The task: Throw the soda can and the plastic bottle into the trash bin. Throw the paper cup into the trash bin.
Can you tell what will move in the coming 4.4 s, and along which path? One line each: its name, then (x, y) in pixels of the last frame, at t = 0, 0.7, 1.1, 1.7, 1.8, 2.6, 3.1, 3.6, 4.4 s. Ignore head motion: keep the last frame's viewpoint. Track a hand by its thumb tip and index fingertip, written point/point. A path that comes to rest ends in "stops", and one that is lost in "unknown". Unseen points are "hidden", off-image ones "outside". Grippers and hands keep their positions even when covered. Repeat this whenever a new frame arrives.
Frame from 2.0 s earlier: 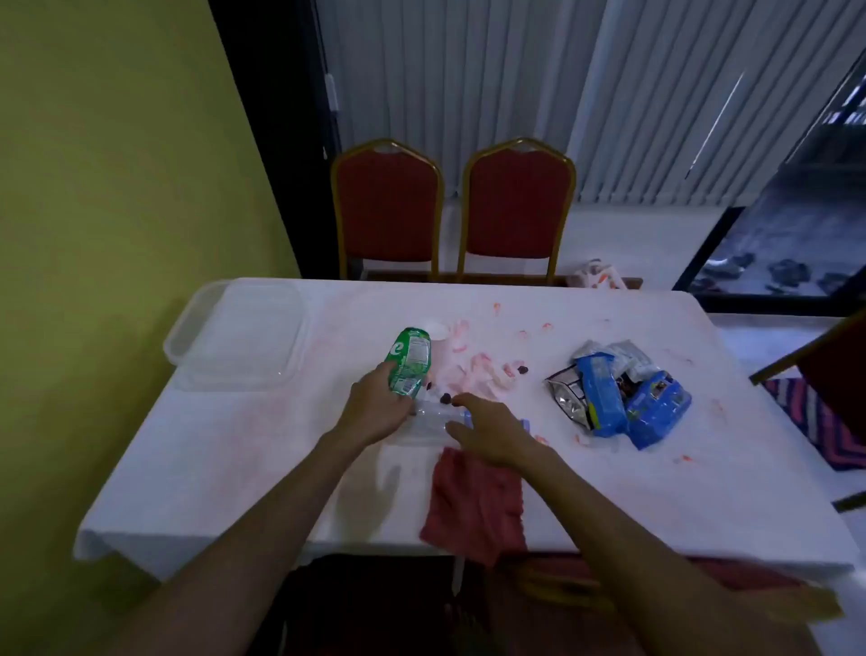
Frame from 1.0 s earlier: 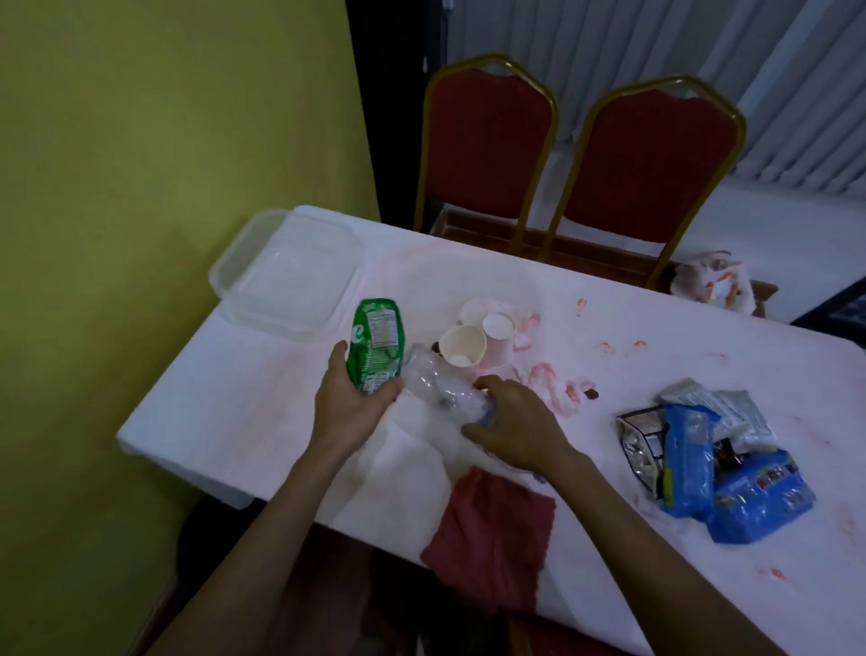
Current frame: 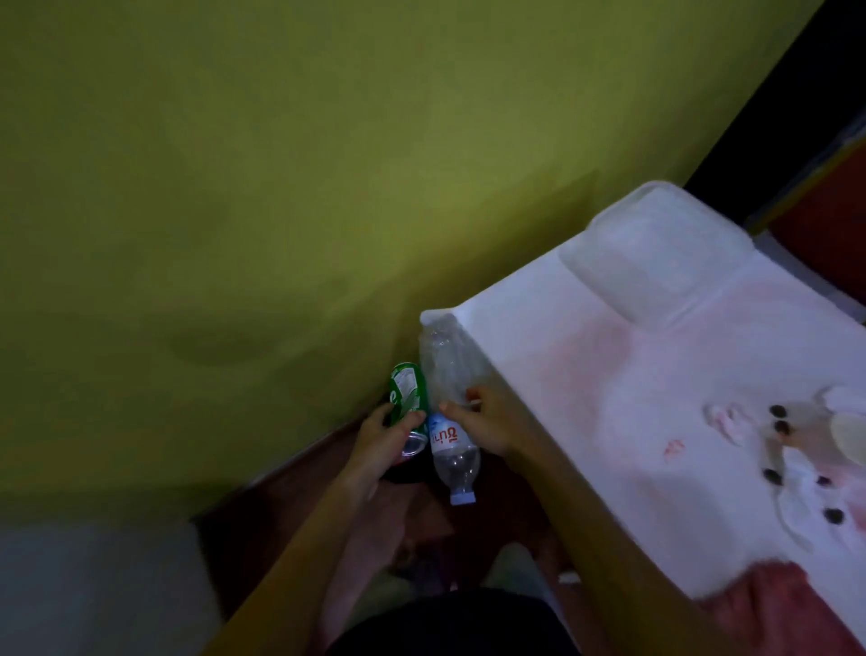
green soda can: (409, 406) (399, 446) (399, 422) hidden hidden hidden hidden hidden hidden
clear plastic bottle: (449, 413) (424, 445) (406, 416) stops
white paper cup: (846, 437) (846, 437) (846, 437) (846, 437) (846, 437) (846, 437) (852, 443) (813, 399) (385, 426)
white paper cup: outside outside outside outside outside outside outside outside (445, 400)
left hand: (426, 413)/(417, 407) (401, 436)/(405, 455) (397, 426)/(398, 434) (462, 417)/(471, 411) (493, 417)/(503, 409) outside/(840, 420) outside/(852, 425) (846, 440)/(817, 381) (394, 421)/(376, 402)
right hand: (436, 400)/(455, 400) (417, 430)/(424, 440) (431, 426)/(435, 426) (492, 425)/(493, 417) (531, 429)/(530, 421) outside outside outside (449, 408)/(471, 391)

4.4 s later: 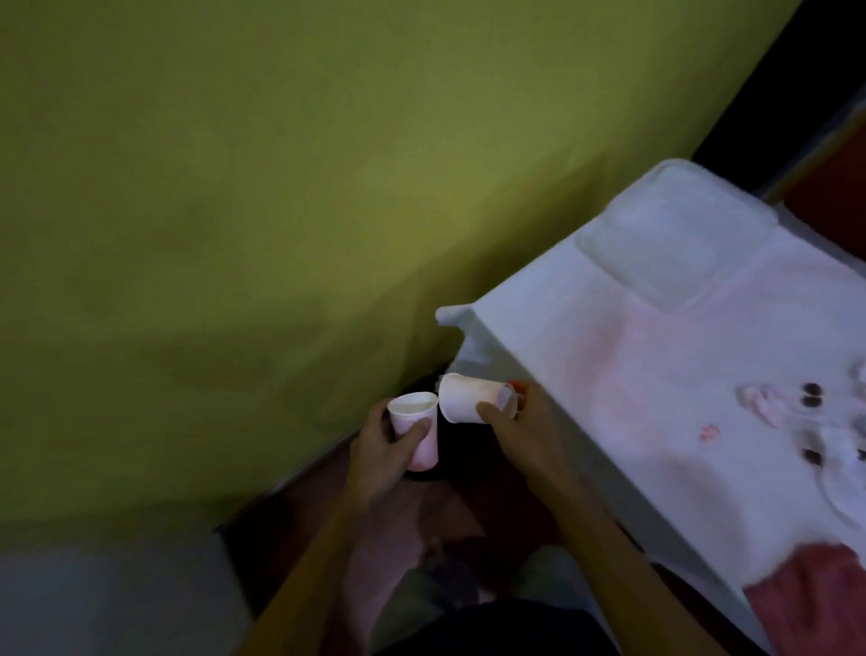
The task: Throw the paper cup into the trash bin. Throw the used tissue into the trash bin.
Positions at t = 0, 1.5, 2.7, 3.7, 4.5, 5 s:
white paper cup: (415, 429) hidden (604, 467) hidden hidden hidden
white paper cup: (476, 399) hidden (636, 459) hidden hidden hidden
bunch of stained tissues: (839, 453) (839, 453) (839, 453) outside (865, 474) outside
left hand: (426, 423)/(403, 404) (444, 415)/(431, 399) (819, 441)/(820, 429) outside/(839, 412) outside outside
right hand: (481, 407)/(502, 388) (462, 408)/(464, 400) (855, 501)/(862, 484) outside outside outside

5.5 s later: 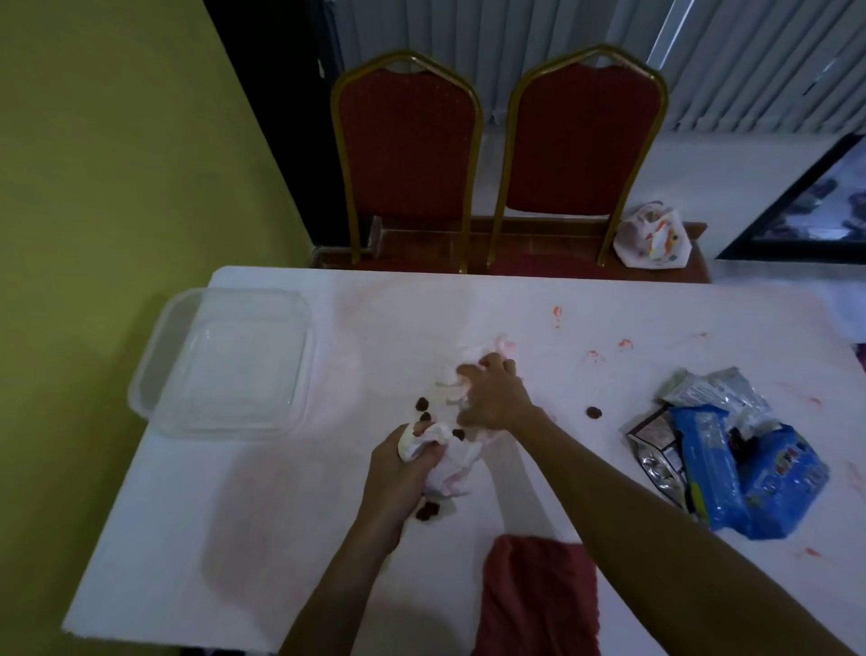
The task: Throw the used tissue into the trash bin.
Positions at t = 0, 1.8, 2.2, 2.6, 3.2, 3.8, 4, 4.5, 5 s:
bunch of stained tissues: (444, 449) (335, 539) outside outside (250, 653) (250, 636) (264, 638) stops
left hand: (442, 436)/(436, 430) (290, 596)/(303, 578) outside outside outside outside outside outside outside
right hand: (455, 413)/(463, 372) (361, 611)/(354, 606) outside outside outside outside outside outside outside

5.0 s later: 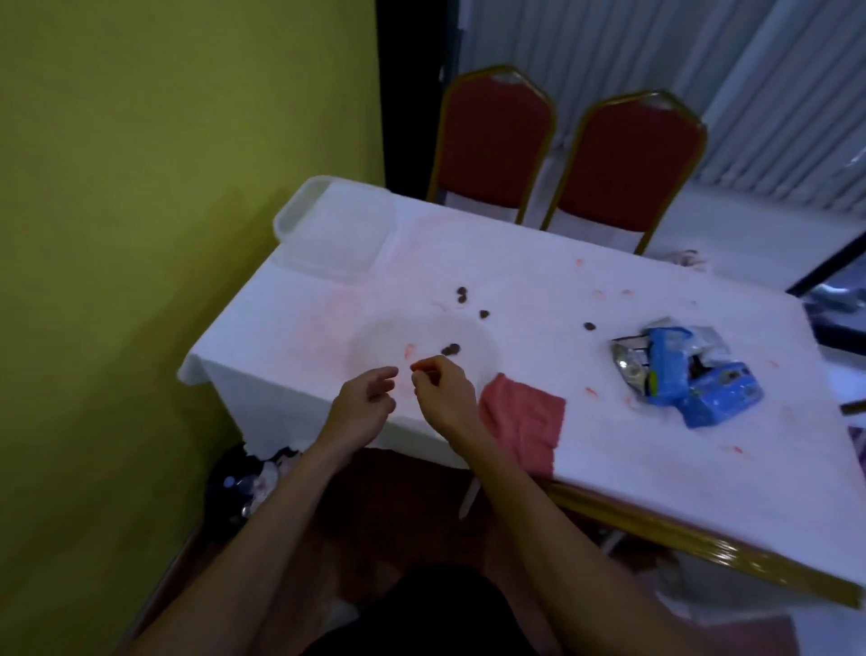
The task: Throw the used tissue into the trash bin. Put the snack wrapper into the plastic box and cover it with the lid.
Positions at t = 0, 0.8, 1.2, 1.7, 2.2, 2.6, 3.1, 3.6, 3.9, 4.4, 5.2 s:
clear plastic box: (334, 227) (334, 227) (334, 227) (334, 227) (336, 223) (350, 213) (487, 276) (528, 361) (530, 367) (541, 362) (541, 362)
left hand: (388, 402)/(399, 370) (590, 397)/(603, 377) (535, 374)/(551, 357) (405, 292)/(411, 282) (347, 234)/(340, 265) (354, 242)/(342, 248) (435, 298)/(439, 279) (480, 362)/(488, 322) (484, 356)/(481, 327) (529, 346)/(504, 304) (680, 391)/(684, 371)
right hand: (419, 374)/(411, 369) (625, 396)/(615, 389) (574, 373)/(563, 369) (462, 294)/(455, 292) (423, 277)/(417, 276) (444, 276)/(437, 275) (583, 290)/(566, 300) (605, 343)/(603, 363) (599, 375)/(589, 386) (658, 361)/(652, 366) (713, 390)/(715, 412)

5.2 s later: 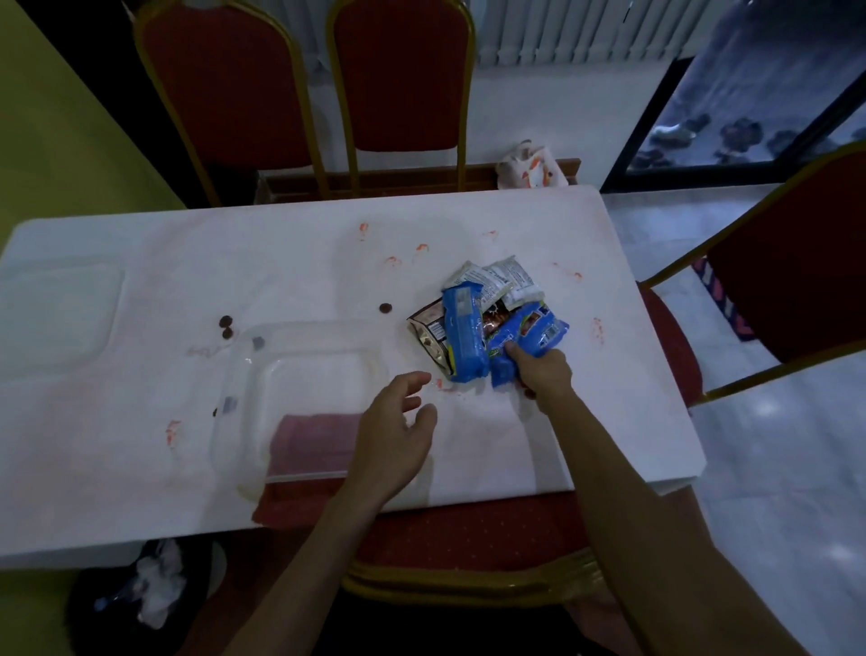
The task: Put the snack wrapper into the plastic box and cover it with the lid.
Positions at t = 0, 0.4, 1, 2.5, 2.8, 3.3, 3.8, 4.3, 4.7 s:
wide blue snack pack: (528, 338) (484, 326) (255, 421) (277, 444) (278, 443) (273, 442) (272, 444) (276, 443) (284, 444)
narrow blue snack pack: (464, 331) (464, 331) (464, 331) (478, 319) (455, 312) (341, 405) (352, 393) (363, 401) (361, 404)
left hand: (427, 401)/(432, 371) (404, 390)/(415, 371) (238, 406)/(258, 394) (348, 449)/(351, 426) (335, 452)/(341, 428) (324, 452)/(335, 425) (360, 439)/(351, 414) (354, 447)/(352, 391) (346, 420)/(355, 370)
right hand: (507, 342)/(521, 359) (472, 350)/(490, 338) (267, 462)/(288, 390) (463, 370)/(495, 336) (424, 353)/(463, 330) (328, 410)/(354, 403) (339, 434)/(346, 420) (359, 452)/(358, 415) (424, 366)/(412, 343)

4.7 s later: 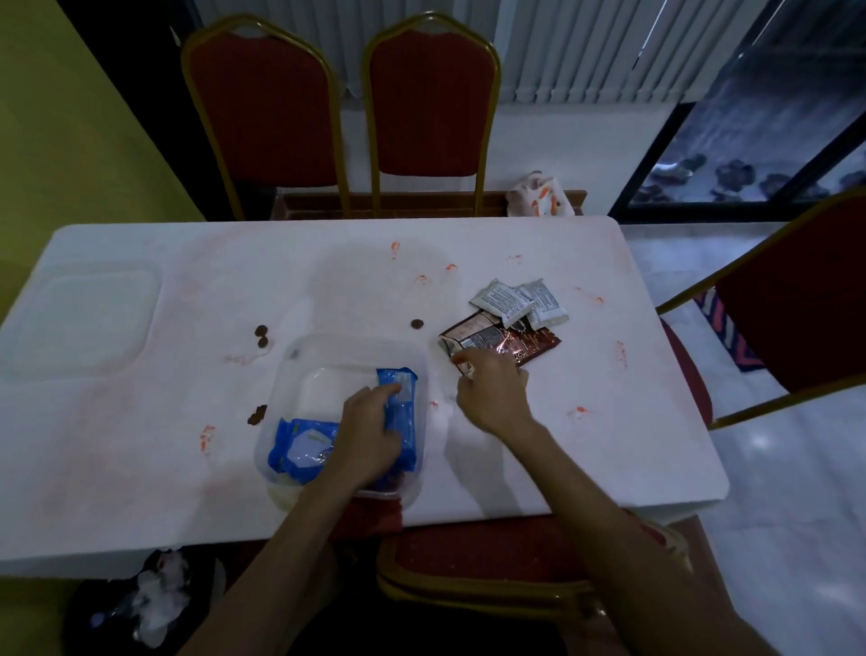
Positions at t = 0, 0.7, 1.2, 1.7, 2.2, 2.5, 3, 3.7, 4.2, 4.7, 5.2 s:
small silver snack packet: (502, 302) (500, 295) (399, 370) (368, 389) (360, 379) (334, 385) (330, 386) (301, 385) (315, 389) (319, 391) (327, 394)
small silver snack packet: (541, 303) (541, 303) (541, 303) (534, 305) (536, 299) (510, 286) (375, 370) (354, 386) (359, 395) (361, 397) (366, 397)
left hand: (388, 431)/(397, 383) (392, 412)/(395, 383) (396, 373)/(394, 372) (356, 399)/(352, 408) (373, 393)/(362, 386) (338, 409)/(321, 386) (342, 417)/(345, 390) (342, 387)/(349, 367) (357, 421)/(365, 394) (352, 420)/(367, 403) (419, 382)/(423, 354)
right hand: (466, 381)/(453, 358) (490, 300)/(505, 289) (421, 373)/(411, 371) (538, 299)/(536, 291) (528, 315)/(556, 293) (502, 298)/(530, 279) (364, 381)/(382, 360) (367, 400)/(352, 415) (375, 406)/(370, 412) (379, 408)/(376, 404) (479, 363)/(472, 361)

